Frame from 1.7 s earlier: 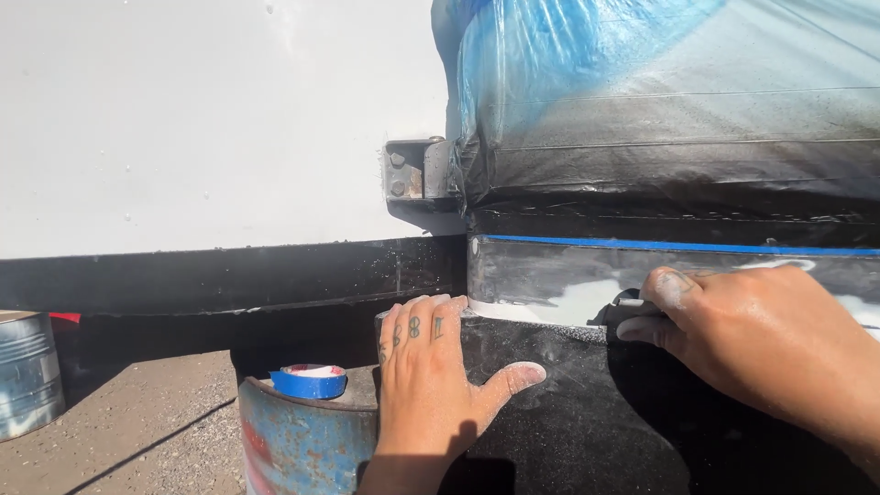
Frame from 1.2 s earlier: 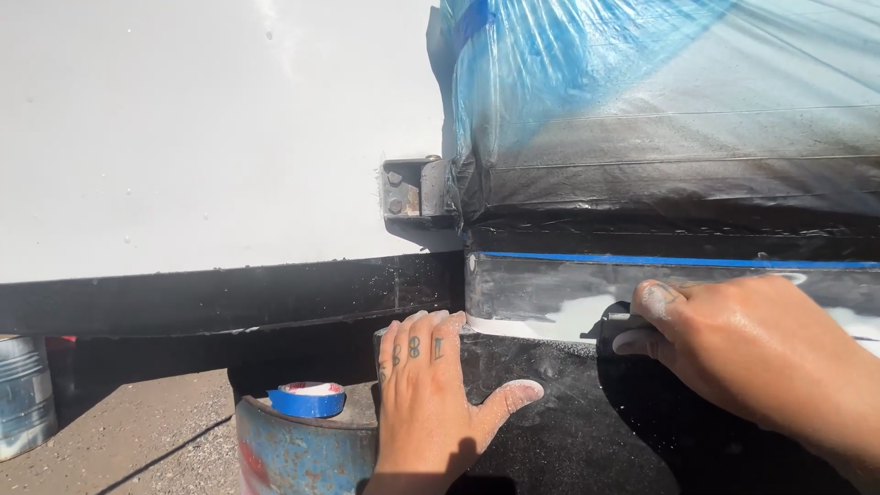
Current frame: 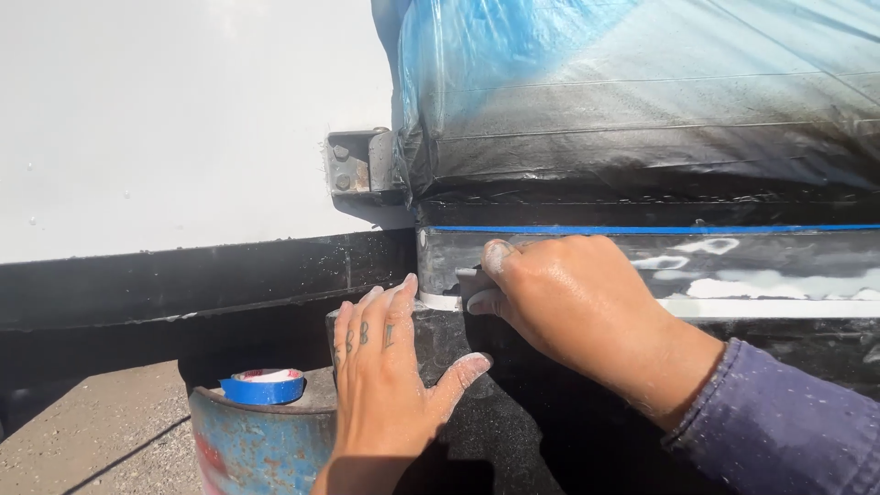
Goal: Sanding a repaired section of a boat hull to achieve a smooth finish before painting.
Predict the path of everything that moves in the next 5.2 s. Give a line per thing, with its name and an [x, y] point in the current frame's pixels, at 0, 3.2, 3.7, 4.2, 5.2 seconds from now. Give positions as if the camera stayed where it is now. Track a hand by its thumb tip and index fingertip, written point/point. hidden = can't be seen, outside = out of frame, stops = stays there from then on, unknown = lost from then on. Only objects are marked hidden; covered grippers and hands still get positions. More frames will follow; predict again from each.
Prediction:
folded gray sandpaper: [476, 283] [474, 320] [439, 318] [452, 326] [527, 311]
left hand: [482, 359]/[411, 282] [529, 408]/[541, 345] [473, 372]/[493, 333] [488, 369]/[515, 333] [552, 369]/[580, 335]

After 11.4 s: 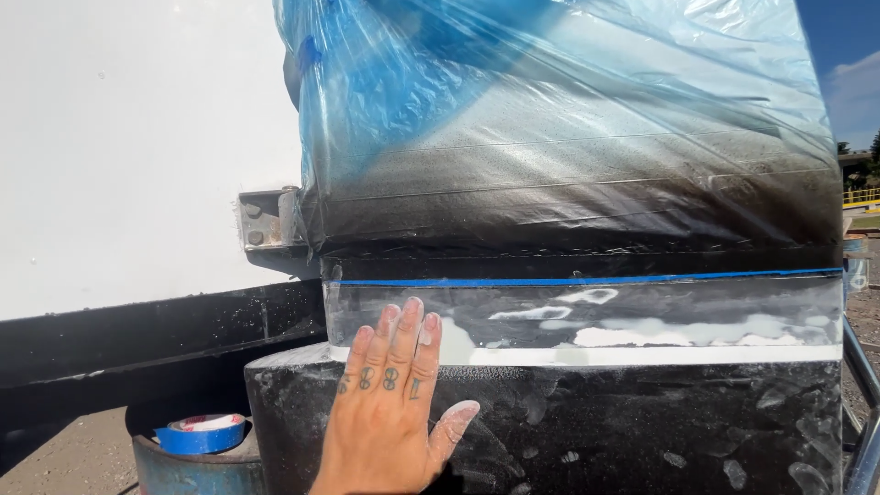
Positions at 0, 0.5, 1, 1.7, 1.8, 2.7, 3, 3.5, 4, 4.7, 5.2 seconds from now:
folded gray sandpaper: hidden [673, 451] [481, 336] [444, 344] [442, 345] [479, 339] [481, 345] [466, 345] [482, 346] [505, 344] [442, 343]
left hand: [476, 408]/[435, 322] [411, 338]/[305, 284] [367, 351]/[329, 277] [370, 360]/[315, 311] [375, 362]/[319, 312] [380, 370]/[332, 362] [384, 403]/[328, 357] [388, 411]/[325, 359] [386, 411]/[323, 358] [390, 412]/[323, 363] [394, 412]/[329, 362]

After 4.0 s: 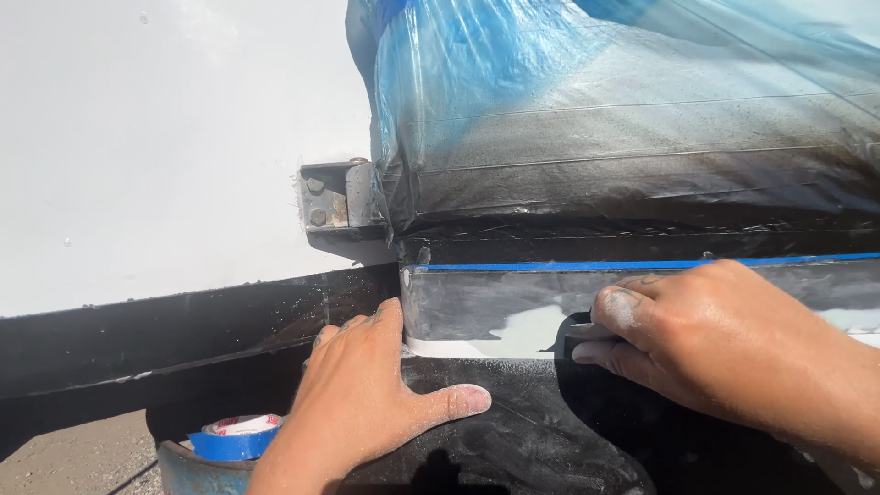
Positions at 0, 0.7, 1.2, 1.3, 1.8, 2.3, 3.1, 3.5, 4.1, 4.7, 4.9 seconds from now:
folded gray sandpaper: [591, 331] [610, 330] [543, 328] [514, 329] [534, 325] [486, 329] [525, 328] [520, 327] [530, 329] [519, 330] [467, 324]
left hand: [491, 399]/[406, 342] [496, 400]/[405, 348] [501, 400]/[410, 348] [495, 398]/[406, 348] [495, 395]/[403, 342] [495, 400]/[406, 345] [496, 394]/[409, 341] [493, 392]/[399, 320] [499, 395]/[406, 340] [488, 397]/[401, 331] [482, 400]/[402, 341]
right hand: [587, 354]/[639, 336] [601, 360]/[647, 333] [539, 356]/[595, 337] [511, 355]/[565, 335] [528, 355]/[587, 330] [488, 351]/[533, 336] [516, 357]/[563, 332] [512, 355]/[568, 338] [515, 355]/[580, 338] [512, 357]/[563, 337] [464, 346]/[504, 337]

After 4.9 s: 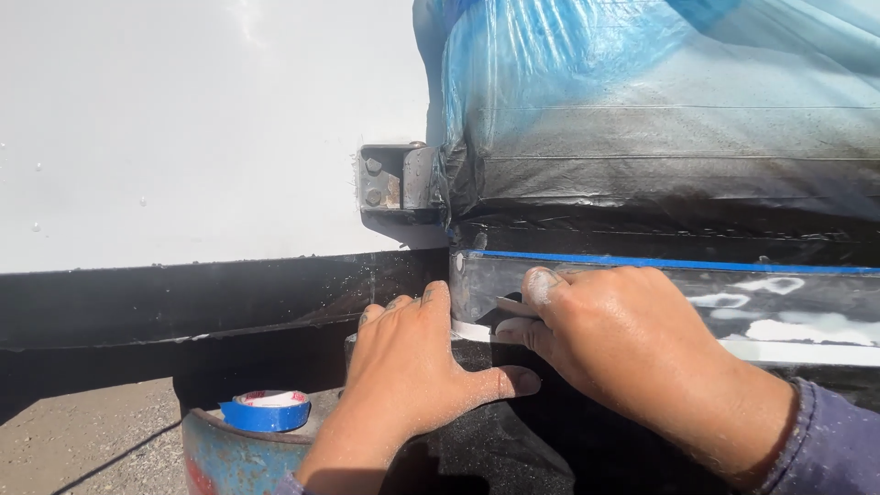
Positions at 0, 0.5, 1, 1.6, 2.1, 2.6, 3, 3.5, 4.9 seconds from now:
folded gray sandpaper: [517, 307] [565, 309] [518, 312] [527, 305] [554, 322] [534, 308] [515, 308] [597, 310] [606, 322]
left hand: [531, 383]/[445, 321] [543, 377]/[443, 321] [542, 381]/[452, 320] [552, 384]/[453, 326] [549, 384]/[451, 313] [550, 381]/[452, 321] [547, 383]/[455, 319] [559, 378]/[453, 325] [571, 381]/[464, 328]
right hand: [513, 328]/[555, 322] [560, 339]/[617, 314] [523, 328]/[572, 325] [522, 328]/[580, 319] [552, 342]/[608, 328] [528, 335]/[591, 321] [545, 316]/[570, 322] [598, 340]/[649, 314] [614, 337]/[664, 320]

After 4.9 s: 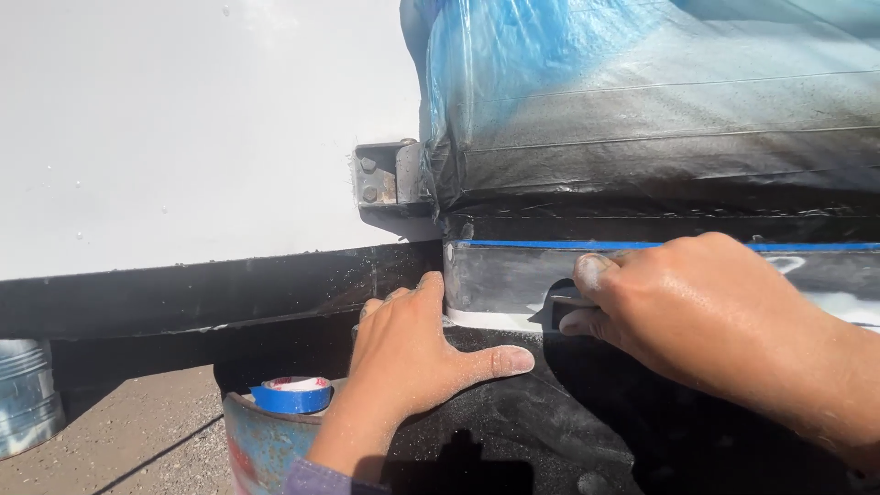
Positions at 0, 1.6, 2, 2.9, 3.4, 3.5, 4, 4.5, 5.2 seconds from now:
folded gray sandpaper: [571, 305] hidden hidden hidden outside outside [720, 304] [629, 308] [630, 305]
left hand: [534, 361]/[445, 317] [694, 403]/[663, 300] [719, 301]/[657, 199] [492, 303]/[428, 232] [558, 307]/[448, 196] [551, 300]/[450, 191] [487, 293]/[428, 204] [524, 304]/[454, 275] [516, 303]/[472, 281]

